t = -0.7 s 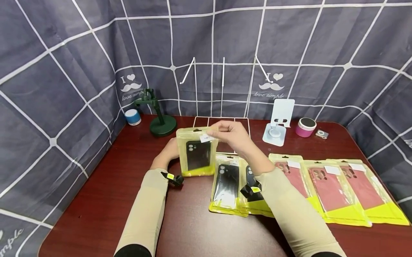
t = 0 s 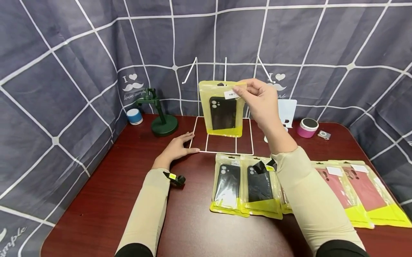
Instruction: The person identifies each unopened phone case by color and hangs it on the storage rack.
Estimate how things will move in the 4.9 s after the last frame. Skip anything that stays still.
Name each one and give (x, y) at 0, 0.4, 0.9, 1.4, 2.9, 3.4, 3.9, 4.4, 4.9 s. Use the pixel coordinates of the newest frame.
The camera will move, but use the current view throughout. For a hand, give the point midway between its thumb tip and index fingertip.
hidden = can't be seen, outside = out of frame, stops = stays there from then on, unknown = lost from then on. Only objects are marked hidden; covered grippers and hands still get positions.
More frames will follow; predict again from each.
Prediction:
black phone case in yellow pouch: (222, 109) (224, 110) (222, 98) (221, 89) stops
right hand: (236, 88) (238, 87) (236, 77) (237, 71) (236, 159) (237, 164) (238, 166) (234, 164) (230, 159)

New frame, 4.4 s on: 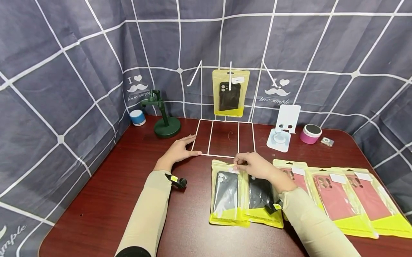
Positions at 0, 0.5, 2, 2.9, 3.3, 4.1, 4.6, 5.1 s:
black phone case in yellow pouch: (228, 192) (223, 190) (228, 142) (230, 116) (231, 113) (230, 103) (229, 99) (230, 99)
right hand: (236, 167) (233, 162) (242, 119) (246, 91) (244, 87) (244, 81) (245, 80) (246, 85)

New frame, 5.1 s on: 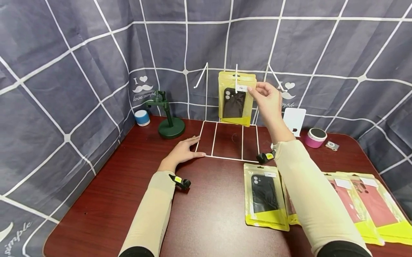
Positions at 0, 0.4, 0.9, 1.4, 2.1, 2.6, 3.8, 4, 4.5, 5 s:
black phone case in yellow pouch: (265, 196) (265, 196) (265, 196) (265, 196) (263, 195) (263, 191) (242, 143) (239, 135) (236, 117) (237, 117)
right hand: (252, 87) (260, 122) (273, 169) (274, 172) (274, 170) (272, 162) (259, 123) (255, 110) (254, 92) (252, 90)

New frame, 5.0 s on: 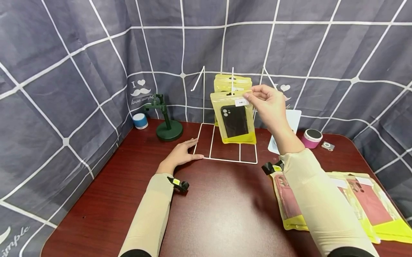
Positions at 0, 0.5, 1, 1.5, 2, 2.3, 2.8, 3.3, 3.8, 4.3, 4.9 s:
black phone case in yellow pouch: (234, 119) (231, 111) (230, 106) stops
pink phone case in yellow pouch: (289, 199) (289, 199) (289, 199) (289, 199) (289, 199) (289, 199) (289, 199) (289, 199) (300, 200) (298, 198) (296, 195)
right hand: (248, 93) (247, 90) (247, 87) (248, 88) (253, 96) (262, 112) (287, 152) (296, 168) (297, 172) (296, 169) (296, 167)

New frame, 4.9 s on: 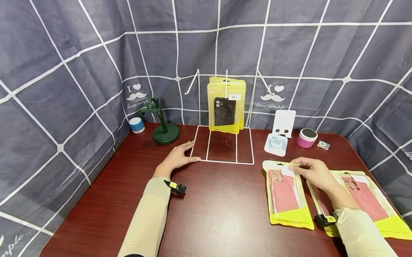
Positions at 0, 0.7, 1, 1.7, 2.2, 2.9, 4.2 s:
pink phone case in yellow pouch: (286, 193) (281, 187) (277, 180) (271, 149) (274, 125) (270, 117) (260, 105)
right hand: (292, 167) (292, 160) (292, 153) (291, 131) (293, 97) (287, 92) (280, 84)

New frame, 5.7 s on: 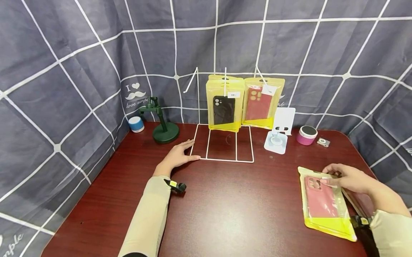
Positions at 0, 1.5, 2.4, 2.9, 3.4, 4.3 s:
pink phone case in yellow pouch: (323, 201) (303, 167) (270, 122) (266, 118) (263, 113) (258, 106)
right hand: (326, 179) (320, 142) (293, 96) (284, 93) (280, 88) (280, 85)

